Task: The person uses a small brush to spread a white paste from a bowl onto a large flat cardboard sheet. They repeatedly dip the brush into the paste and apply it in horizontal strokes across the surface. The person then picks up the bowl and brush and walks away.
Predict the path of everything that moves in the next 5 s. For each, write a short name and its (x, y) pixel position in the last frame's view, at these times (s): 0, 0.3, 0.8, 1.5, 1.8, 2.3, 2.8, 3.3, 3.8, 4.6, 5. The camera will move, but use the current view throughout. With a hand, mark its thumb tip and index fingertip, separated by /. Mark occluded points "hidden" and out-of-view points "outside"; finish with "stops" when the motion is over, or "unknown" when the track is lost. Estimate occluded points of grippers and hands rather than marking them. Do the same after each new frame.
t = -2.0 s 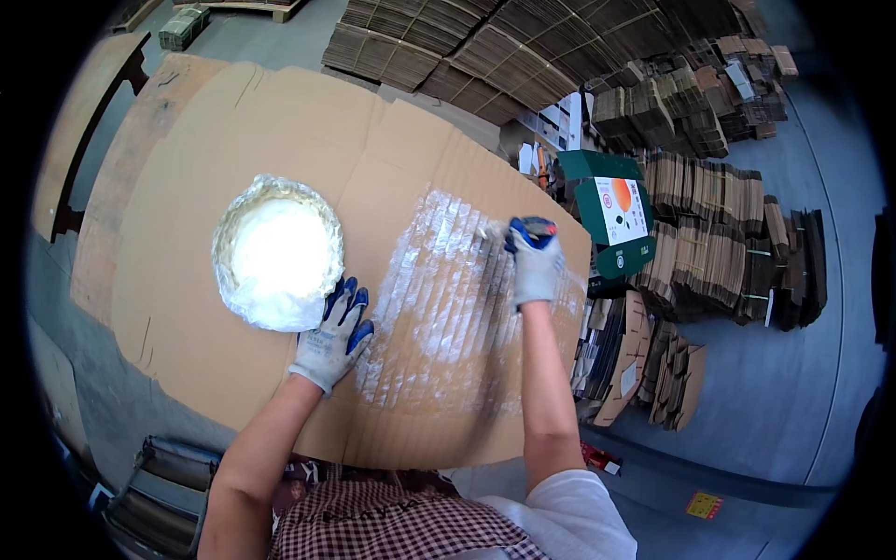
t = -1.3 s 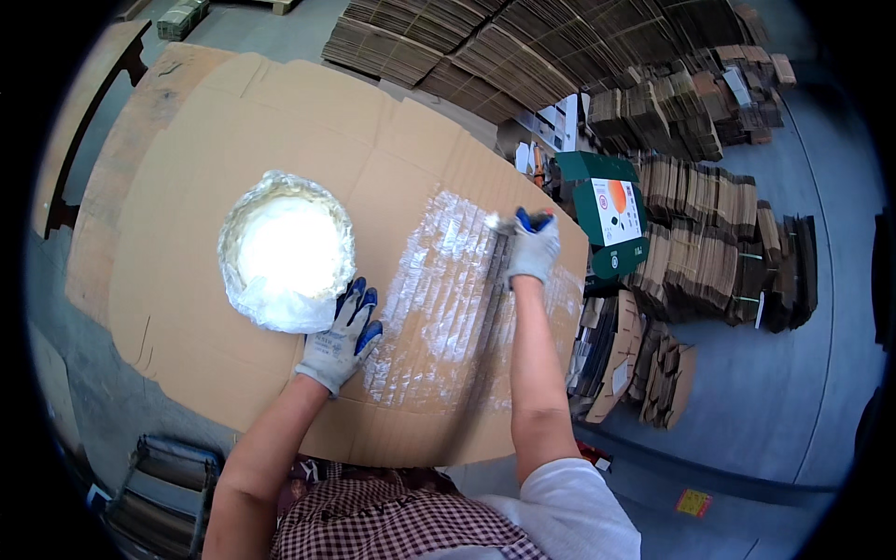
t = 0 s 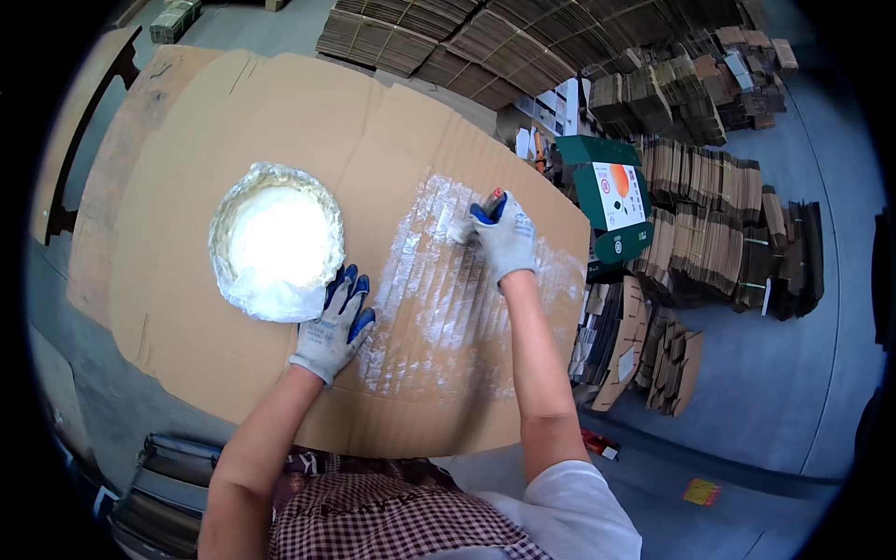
small paste brush with red-tipped handle: (475, 216) (424, 231) (454, 224) (402, 264) (422, 265) (456, 256) (496, 236) (468, 250) (423, 250) (432, 218) (488, 253)
right hand: (475, 208)/(494, 204) (435, 236)/(439, 218) (445, 248)/(448, 224) (414, 286)/(410, 260) (425, 286)/(423, 263) (465, 267)/(466, 252) (493, 243)/(496, 232) (466, 261)/(466, 243) (434, 258)/(436, 237) (435, 231)/(433, 215) (494, 264)/(494, 251)

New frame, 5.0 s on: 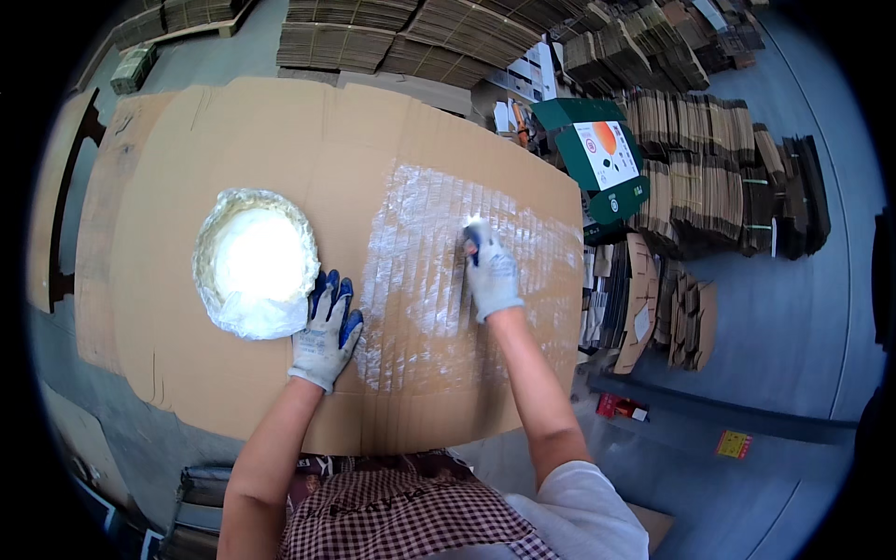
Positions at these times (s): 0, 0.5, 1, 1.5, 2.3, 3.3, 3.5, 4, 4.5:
small paste brush with red-tipped handle: (472, 234) (504, 217) (490, 269) (433, 330) (540, 339) (508, 299) (525, 270) (573, 258) (585, 260)
left hand: (352, 321)/(345, 284) (351, 321)/(343, 285) (348, 319)/(340, 283) (344, 315)/(337, 280) (448, 409)/(453, 379) (487, 425)/(497, 404) stops
right hand: (480, 244)/(478, 230) (503, 224)/(501, 217) (480, 287)/(483, 269) (436, 351)/(438, 321) (535, 346)/(548, 333) (507, 323)/(511, 303) (522, 290)/(528, 268) (569, 263)/(577, 253) (582, 262)/(591, 255)

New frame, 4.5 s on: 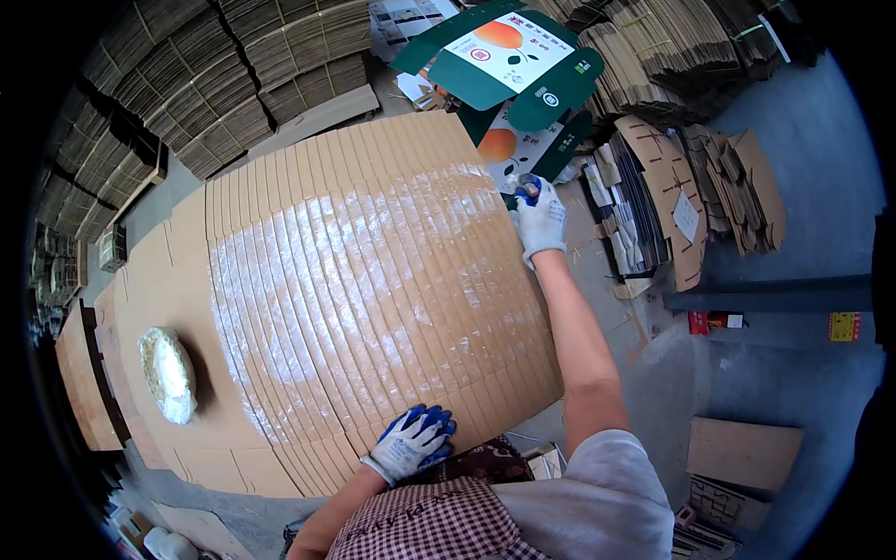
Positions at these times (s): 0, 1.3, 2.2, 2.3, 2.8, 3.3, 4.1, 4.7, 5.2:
small paste brush with red-tipped handle: (521, 190) (475, 207) (475, 216) (489, 221) (458, 266) (448, 258) (439, 277) (437, 328) (447, 351)
right hand: (518, 196)/(528, 180) (477, 214)/(482, 197) (477, 232)/(480, 212) (483, 240)/(488, 220) (465, 277)/(474, 253) (445, 272)/(458, 251) (431, 295)/(442, 271) (432, 341)/(444, 312) (453, 358)/(463, 335)

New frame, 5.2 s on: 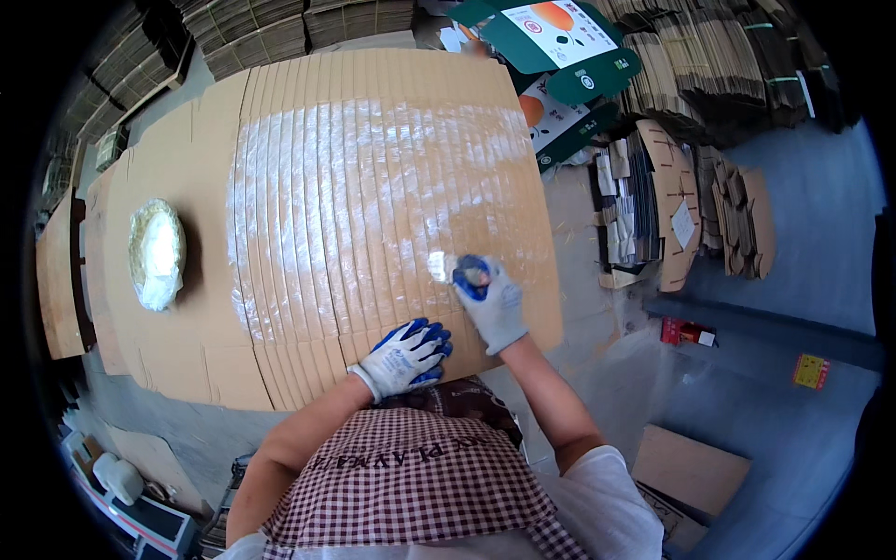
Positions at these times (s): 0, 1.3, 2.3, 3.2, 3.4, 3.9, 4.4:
small paste brush with red-tipped handle: (458, 272) (479, 276) (557, 236) (561, 203) (550, 190) (548, 180) (553, 168)
left hand: (439, 378)/(448, 352) (431, 378)/(442, 350) (431, 380)/(440, 354) (553, 349)/(567, 326) (566, 344)/(575, 316) (561, 349)/(572, 328) (553, 350)/(570, 326)
right hand: (463, 280)/(476, 259) (470, 290)/(485, 270) (551, 243)/(569, 236) (567, 205)/(570, 196) (560, 187)/(562, 185) (545, 181)/(560, 174) (547, 169)/(563, 165)

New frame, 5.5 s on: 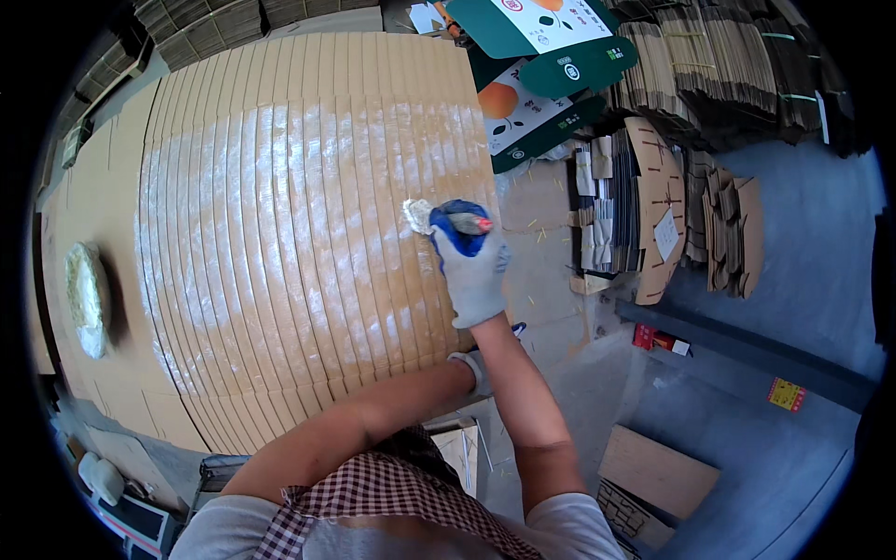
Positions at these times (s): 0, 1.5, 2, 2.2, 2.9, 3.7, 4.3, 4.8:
small paste brush with red-tipped handle: (444, 220) (531, 291) (528, 310) (536, 316) (548, 314) (409, 314) (508, 183) (462, 143)
left hand: (521, 386)/(533, 361) (509, 391)/(529, 358) (499, 392)/(518, 359) (500, 393)/(518, 362) (502, 391)/(511, 362) (451, 418)/(468, 399) (453, 424)/(469, 395) (470, 426)/(489, 396)
right hand: (449, 222)/(472, 205) (525, 301)/(538, 290) (532, 320)/(544, 305) (535, 328)/(546, 312) (541, 324)/(553, 306) (411, 338)/(417, 310) (503, 194)/(521, 179) (477, 138)/(480, 130)

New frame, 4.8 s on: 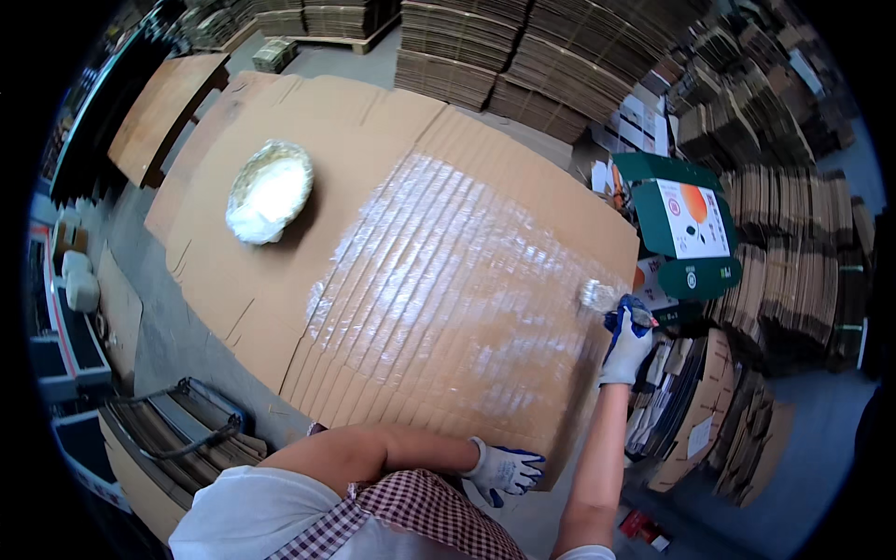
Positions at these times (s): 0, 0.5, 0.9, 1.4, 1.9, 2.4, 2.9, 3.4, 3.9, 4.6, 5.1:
small paste brush with red-tipped handle: (613, 304) (498, 225) (445, 177) (423, 159) (444, 145) (418, 188) (374, 266) (343, 307) (323, 326) (349, 335) (376, 308)
left hand: (494, 507)/(521, 492) (352, 367)/(354, 326) (285, 286)/(284, 262) (295, 298)/(296, 276) (295, 297)/(296, 277) (294, 297)/(296, 277) (297, 292)/(298, 272) (299, 287)/(300, 267) stops
right hand: (625, 306)/(627, 301) (516, 233)/(519, 218) (452, 163)/(465, 170) (419, 149)/(446, 147) (437, 135)/(461, 133) (413, 178)/(435, 177) (364, 265)/(393, 257) (338, 310)/(361, 300) (314, 340)/(331, 323) (339, 343)/(358, 328) (368, 312)/(391, 303)

